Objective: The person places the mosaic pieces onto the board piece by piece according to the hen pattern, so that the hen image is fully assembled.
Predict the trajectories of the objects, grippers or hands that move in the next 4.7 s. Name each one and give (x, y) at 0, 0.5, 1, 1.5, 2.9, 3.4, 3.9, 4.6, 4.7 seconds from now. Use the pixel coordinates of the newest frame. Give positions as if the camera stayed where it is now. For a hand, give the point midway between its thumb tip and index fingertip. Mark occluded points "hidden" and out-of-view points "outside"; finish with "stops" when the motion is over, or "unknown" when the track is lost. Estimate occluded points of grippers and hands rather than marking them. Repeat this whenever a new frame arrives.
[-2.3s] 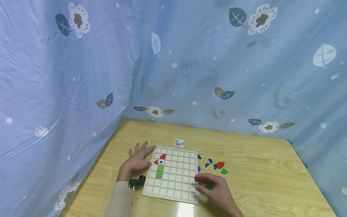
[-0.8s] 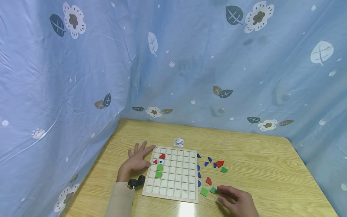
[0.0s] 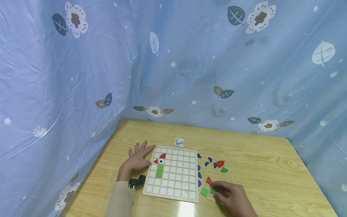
dark green quarter-circle tile: (213, 190) (214, 191) (216, 195) (216, 194) (161, 181) stops
right hand: (213, 192) (210, 191) (216, 196) (216, 196) (161, 181) (157, 182) (155, 183) (158, 184) (162, 184)

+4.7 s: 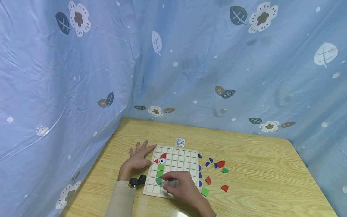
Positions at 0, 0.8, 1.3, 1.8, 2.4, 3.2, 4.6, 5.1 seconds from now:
light green square tile: (205, 192) (205, 192) (205, 192) (205, 192) (205, 191) (199, 184) (166, 182) (165, 182)
right hand: (163, 184) (208, 192) (215, 195) (208, 192) (206, 193) (202, 184) (166, 182) (166, 182)

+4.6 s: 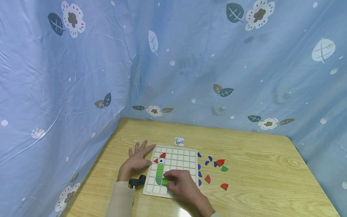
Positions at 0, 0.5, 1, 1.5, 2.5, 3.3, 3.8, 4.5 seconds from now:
dark green quarter-circle tile: (224, 169) (224, 169) (224, 169) (224, 169) (224, 168) (224, 168) (216, 173) (185, 180)
right hand: (166, 182) (165, 182) (171, 182) (205, 181) (226, 167) (224, 167) (216, 172) (185, 180)

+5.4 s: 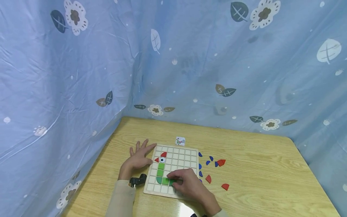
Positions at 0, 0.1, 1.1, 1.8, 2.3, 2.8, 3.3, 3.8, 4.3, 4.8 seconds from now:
red quarter-circle tile: (209, 179) (209, 179) (209, 179) (209, 180) (209, 181) (210, 187) (210, 188) (211, 189) (208, 184) (196, 176)
right hand: (170, 182) (170, 182) (177, 181) (207, 175) (209, 179) (213, 188) (207, 188) (209, 188) (209, 184) (198, 177)

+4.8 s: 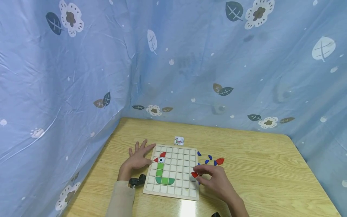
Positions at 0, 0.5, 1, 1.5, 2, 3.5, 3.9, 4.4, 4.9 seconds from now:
red quarter-circle tile: (195, 175) (181, 172) (170, 174) (167, 173) stops
red square tile: (220, 162) (220, 162) (220, 162) (220, 162) (220, 162) (220, 162) (220, 162) (219, 163) (224, 171)
right hand: (196, 176) (182, 173) (169, 174) (164, 174) (163, 174) (215, 172) (222, 169) (221, 166) (228, 173)

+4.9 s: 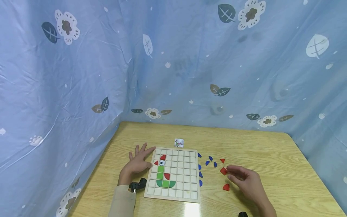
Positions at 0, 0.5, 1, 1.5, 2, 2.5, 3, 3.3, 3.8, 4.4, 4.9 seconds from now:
red square tile: (224, 171) (222, 171) (222, 172) (217, 172) (197, 173) (182, 174) (174, 177) stops
right hand: (228, 173) (222, 171) (224, 172) (219, 172) (199, 173) (183, 175) (174, 177) (172, 177) (172, 177) (179, 177) (201, 183)

